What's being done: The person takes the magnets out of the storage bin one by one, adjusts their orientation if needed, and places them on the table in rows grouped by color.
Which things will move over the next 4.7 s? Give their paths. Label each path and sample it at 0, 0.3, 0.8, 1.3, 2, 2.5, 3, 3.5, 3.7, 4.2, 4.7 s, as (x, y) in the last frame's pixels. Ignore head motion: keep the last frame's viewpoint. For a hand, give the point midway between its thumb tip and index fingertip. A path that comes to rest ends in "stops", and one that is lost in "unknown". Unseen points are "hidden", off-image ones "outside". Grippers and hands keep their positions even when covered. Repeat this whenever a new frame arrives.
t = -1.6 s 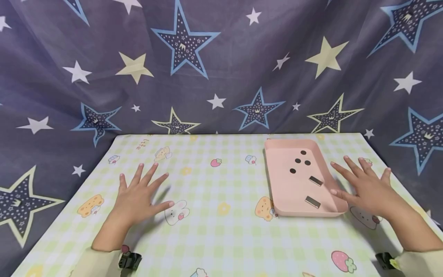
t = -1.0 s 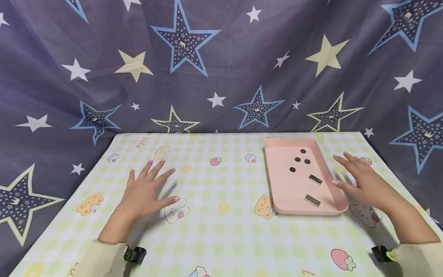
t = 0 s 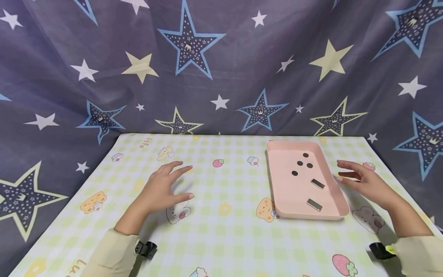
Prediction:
left hand: (188, 180) (191, 179) (199, 180) (208, 178) (218, 176) (226, 174) (233, 174) (239, 173) (241, 172) (250, 170) (261, 171)

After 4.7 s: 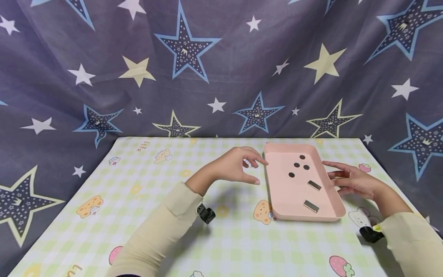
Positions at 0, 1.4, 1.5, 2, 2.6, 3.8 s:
left hand: (257, 173) (282, 181) (283, 183) (292, 183) (304, 179) (311, 180)

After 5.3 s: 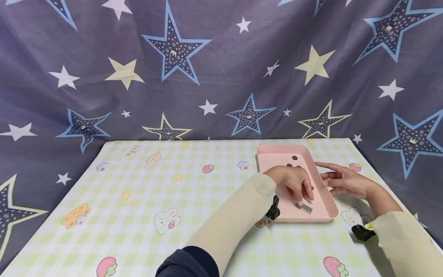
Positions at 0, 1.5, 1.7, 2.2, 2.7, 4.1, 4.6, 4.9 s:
silver rectangular bar magnet: (305, 208) (300, 204) (301, 205) (307, 200) (311, 193) (289, 181) (281, 174) (274, 173)
left hand: (299, 201) (290, 201) (291, 202) (299, 197) (303, 190) (281, 179) (274, 173) (266, 171)

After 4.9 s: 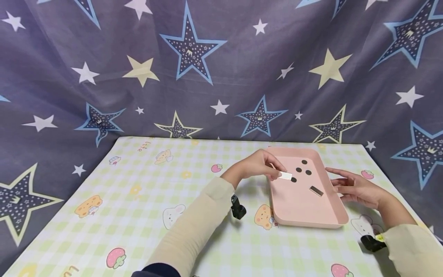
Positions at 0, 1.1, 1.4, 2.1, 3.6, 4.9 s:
silver rectangular bar magnet: (284, 175) (262, 175) (258, 175) (245, 177) (236, 177) (236, 177)
left hand: (276, 173) (255, 173) (250, 173) (238, 174) (228, 176) (232, 172)

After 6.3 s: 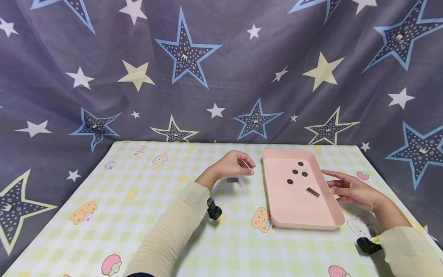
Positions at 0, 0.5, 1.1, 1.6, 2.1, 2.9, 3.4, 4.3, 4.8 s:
left hand: (247, 170) (257, 170) (269, 170) (281, 172) (290, 171) (301, 175) (307, 175) (307, 189) (303, 192)

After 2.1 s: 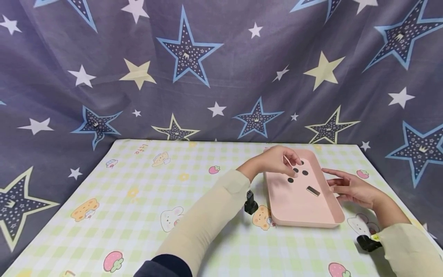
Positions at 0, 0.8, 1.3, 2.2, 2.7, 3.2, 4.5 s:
left hand: (291, 170) (301, 173) (308, 173) (307, 188) (303, 191) (300, 192) (304, 194)

